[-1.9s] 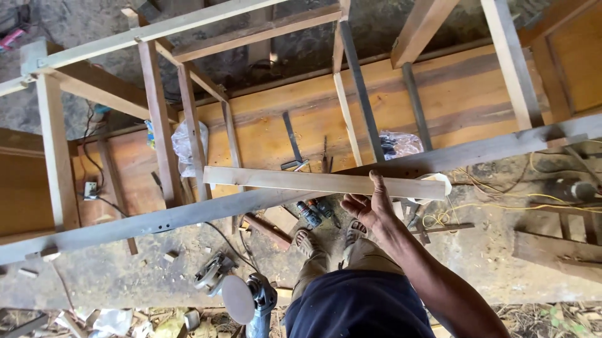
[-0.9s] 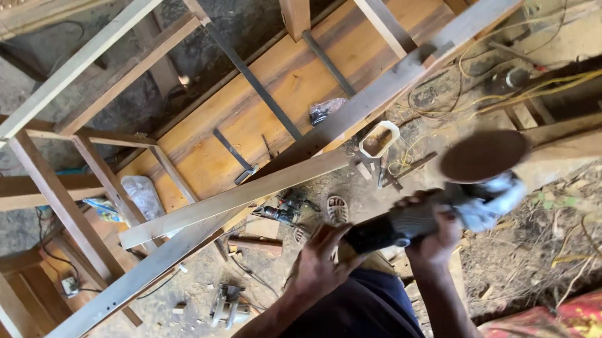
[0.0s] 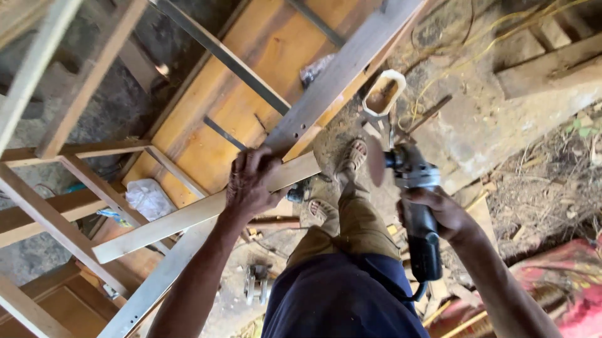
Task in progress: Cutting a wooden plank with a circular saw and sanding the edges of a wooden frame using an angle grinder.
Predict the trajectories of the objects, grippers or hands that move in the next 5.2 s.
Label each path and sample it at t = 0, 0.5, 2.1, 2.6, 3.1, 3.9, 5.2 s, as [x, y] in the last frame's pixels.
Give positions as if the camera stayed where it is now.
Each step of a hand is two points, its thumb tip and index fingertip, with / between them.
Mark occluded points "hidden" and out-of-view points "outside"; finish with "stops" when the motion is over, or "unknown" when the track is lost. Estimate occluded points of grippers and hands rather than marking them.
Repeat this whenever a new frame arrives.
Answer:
pale wooden plank: [209, 207] [208, 205] [203, 196] [201, 197] [199, 192] [199, 194] [198, 199]
angle grinder with sanding disc: [417, 205] [375, 200] hidden hidden hidden [379, 209] [373, 208]
right hand: [405, 196]/[400, 198] [356, 196]/[357, 199] unknown

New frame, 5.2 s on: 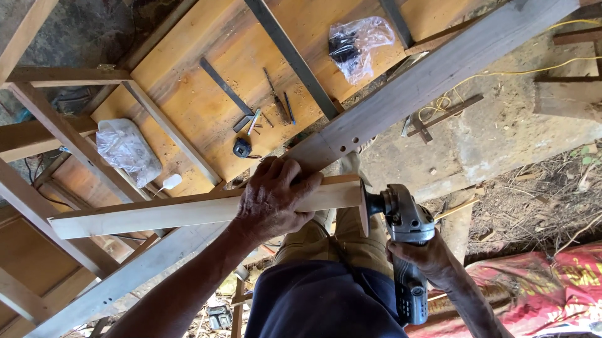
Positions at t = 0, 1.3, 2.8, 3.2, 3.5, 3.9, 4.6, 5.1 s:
pale wooden plank: [207, 208] [213, 206] [226, 207] [209, 209] [212, 209] [217, 208] [207, 209] [209, 211]
angle grinder with sanding disc: [408, 244] [407, 241] [402, 241] [407, 235] [415, 240] [404, 230] [404, 238] [403, 238]
left hand: [310, 202]/[315, 176] [308, 202]/[326, 175] [310, 198]/[329, 178] [307, 196]/[325, 178] stops
right hand: [390, 247]/[390, 225] [387, 246]/[391, 244] [382, 239]/[385, 236] [388, 237]/[399, 234] [395, 237]/[389, 230] [389, 230]/[385, 221] [387, 245]/[389, 242] [385, 241]/[387, 236]

